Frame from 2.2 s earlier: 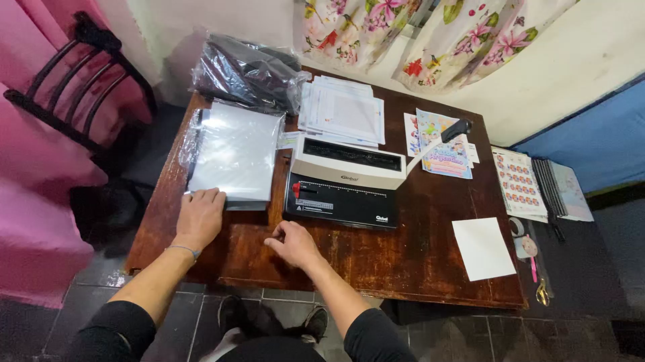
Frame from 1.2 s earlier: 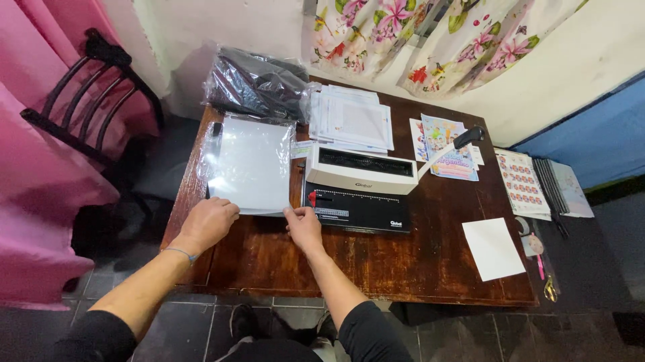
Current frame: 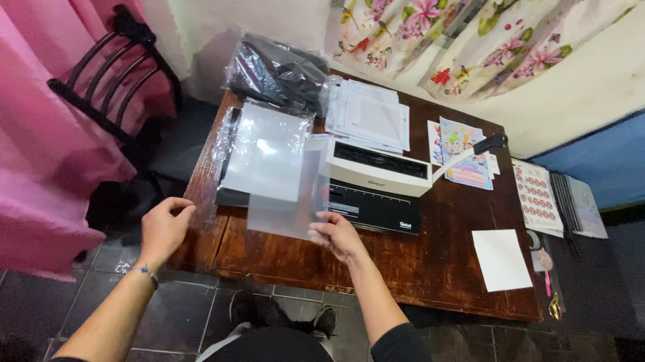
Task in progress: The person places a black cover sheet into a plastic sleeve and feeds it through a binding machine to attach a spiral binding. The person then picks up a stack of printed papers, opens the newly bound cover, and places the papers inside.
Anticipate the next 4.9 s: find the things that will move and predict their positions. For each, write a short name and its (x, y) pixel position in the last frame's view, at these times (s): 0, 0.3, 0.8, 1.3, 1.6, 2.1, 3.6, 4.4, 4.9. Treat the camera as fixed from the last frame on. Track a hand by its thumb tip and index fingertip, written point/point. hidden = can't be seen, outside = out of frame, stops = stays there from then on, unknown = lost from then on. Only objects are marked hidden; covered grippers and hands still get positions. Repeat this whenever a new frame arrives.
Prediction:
clear plastic cover sheet: (289, 189) (304, 186) (310, 184) (308, 184) (306, 184) (306, 185) (318, 188) (325, 193) (334, 191)
black cover sheet: (254, 166) (255, 170) (257, 169) (258, 168) (259, 167) (255, 171) (250, 183) (265, 185) (258, 184)
left hand: (192, 207)/(189, 204) (226, 197)/(226, 206) (221, 193)/(224, 193) (225, 190)/(225, 194) (233, 194)/(227, 192) (222, 177)/(221, 185) (204, 180)/(203, 177) (232, 200)/(228, 200) (214, 223)/(220, 225)
right hand: (317, 222)/(318, 214) (321, 226)/(324, 216) (323, 224)/(327, 212) (323, 225)/(325, 212) (323, 223)/(325, 211) (323, 223)/(326, 211) (331, 223)/(334, 211) (339, 228)/(342, 218) (361, 224)/(356, 224)

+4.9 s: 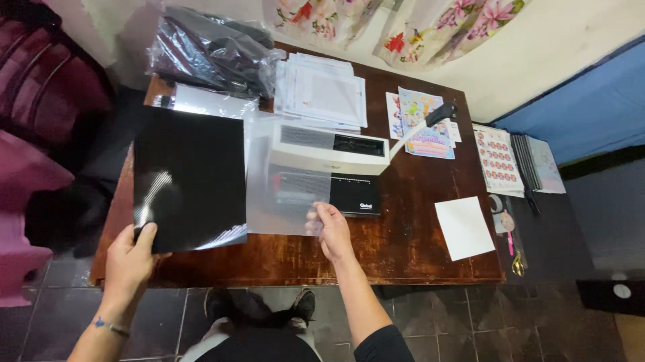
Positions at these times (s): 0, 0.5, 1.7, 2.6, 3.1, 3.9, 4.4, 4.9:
clear plastic cover sheet: (289, 175) (349, 188) (352, 192) (362, 177) (364, 178) (339, 207) (343, 207) (358, 171)
black cover sheet: (192, 178) (283, 189) (309, 188) (328, 175) (329, 172) (344, 188) (349, 195) (359, 164)
left hand: (152, 224)/(161, 225) (248, 229)/(254, 227) (273, 214)/(278, 212) (298, 208)/(290, 186) (300, 196)/(290, 187) (370, 245)/(370, 229) (319, 197)/(288, 176) (332, 174)/(326, 167)
right hand: (320, 206)/(316, 207) (376, 218)/(371, 212) (374, 224)/(373, 222) (391, 204)/(387, 199) (389, 207)/(386, 205) (371, 214)/(366, 210) (369, 225)/(367, 213) (380, 186)/(383, 178)

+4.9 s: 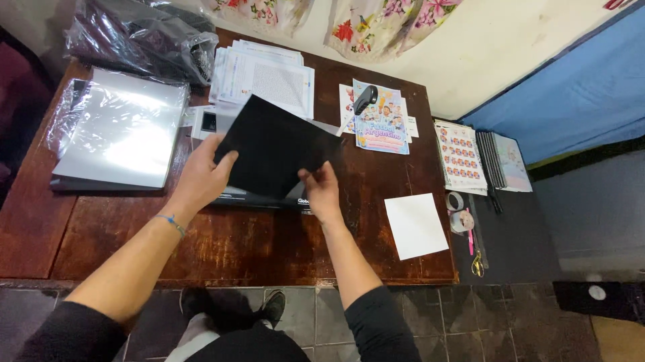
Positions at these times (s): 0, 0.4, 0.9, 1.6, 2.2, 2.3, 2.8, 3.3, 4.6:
clear plastic cover sheet: (274, 156) (271, 148) (268, 145) (276, 145) (286, 138) (285, 142) (272, 160) hidden hidden
black cover sheet: (275, 149) (271, 148) (267, 148) (274, 148) (281, 137) (280, 140) (267, 159) stops
left hand: (235, 157)/(231, 151) (237, 155)/(229, 146) (237, 154)/(226, 143) (234, 155)/(221, 145) (231, 163)/(224, 136) (235, 162)/(230, 143) (224, 147)/(225, 139) (229, 162)/(223, 149) (227, 155)/(222, 144)
right hand: (305, 174)/(308, 164) (301, 164)/(305, 147) (297, 163)/(304, 147) (299, 161)/(303, 157) (297, 167)/(304, 163) (295, 171)/(302, 168) (317, 176)/(323, 162) (311, 176)/(315, 166) (313, 173)/(314, 165)

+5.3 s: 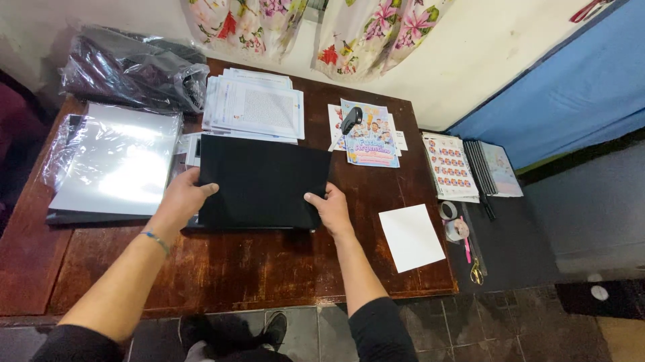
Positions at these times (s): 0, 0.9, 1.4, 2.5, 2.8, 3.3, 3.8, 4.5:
clear plastic cover sheet: hidden hidden hidden hidden (234, 161) (227, 172) (242, 202) (252, 191)
black cover sheet: (262, 183) (260, 193) (261, 193) (258, 183) (234, 161) (227, 172) (242, 202) (252, 191)
left hand: (215, 186)/(210, 177) (210, 198)/(210, 188) (212, 197)/(214, 187) (282, 219)/(265, 186) (291, 212)/(264, 182) (204, 184)/(200, 187) (172, 188)/(179, 179) (182, 174)/(185, 173)
right hand: (306, 196)/(309, 188) (309, 208)/(311, 196) (309, 209)/(311, 199) (302, 202)/(306, 193) (271, 214)/(273, 209) (220, 253)/(235, 190) (328, 174)/(322, 169) (337, 172)/(333, 168)

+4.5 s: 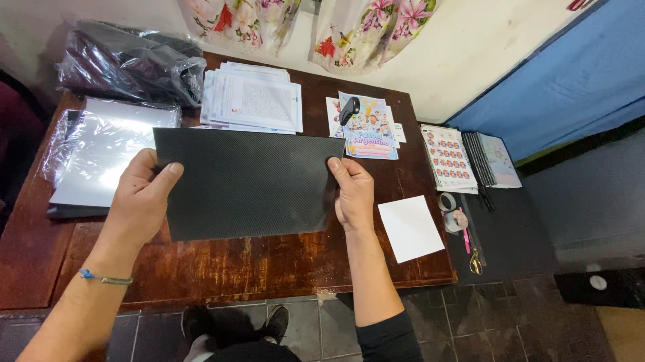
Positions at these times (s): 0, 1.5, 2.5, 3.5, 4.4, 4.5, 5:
clear plastic cover sheet: (249, 183) (253, 182) (257, 187) (252, 218) (254, 213) stops
black cover sheet: (249, 183) (253, 182) (257, 187) (252, 218) (254, 213) stops
left hand: (178, 166)/(181, 165) (186, 158)/(191, 155) (203, 161)/(203, 168) (209, 202)/(195, 194) (212, 198)/(205, 196) (218, 205)/(218, 202) (242, 258)/(251, 211)
right hand: (334, 162)/(330, 159) (336, 159)/(332, 158) (326, 166)/(326, 168) (300, 197)/(307, 199) (296, 192)/(307, 194) stops

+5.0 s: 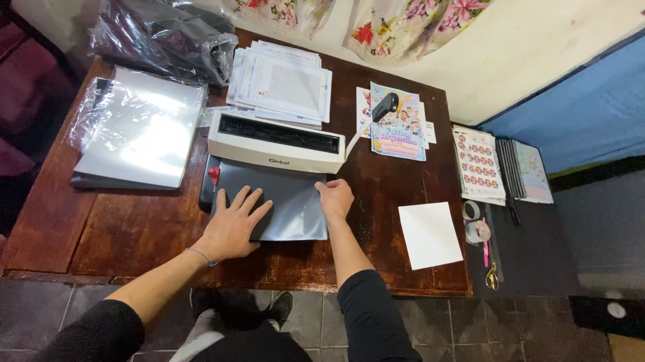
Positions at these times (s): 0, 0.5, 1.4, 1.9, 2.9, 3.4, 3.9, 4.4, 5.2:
left hand: (256, 247)/(270, 200) (259, 243)/(269, 198) (259, 239)/(272, 191) (258, 236)/(271, 191) (261, 239)/(270, 189) (260, 242)/(267, 189) (234, 198)/(226, 187) (214, 188)/(218, 172) (260, 214)/(250, 175)
right hand: (317, 184)/(327, 187) (318, 182)/(328, 185) (319, 182)/(327, 180) (319, 205)/(329, 197) (303, 203)/(321, 193) (273, 244)/(277, 198) (268, 233)/(277, 200) stops

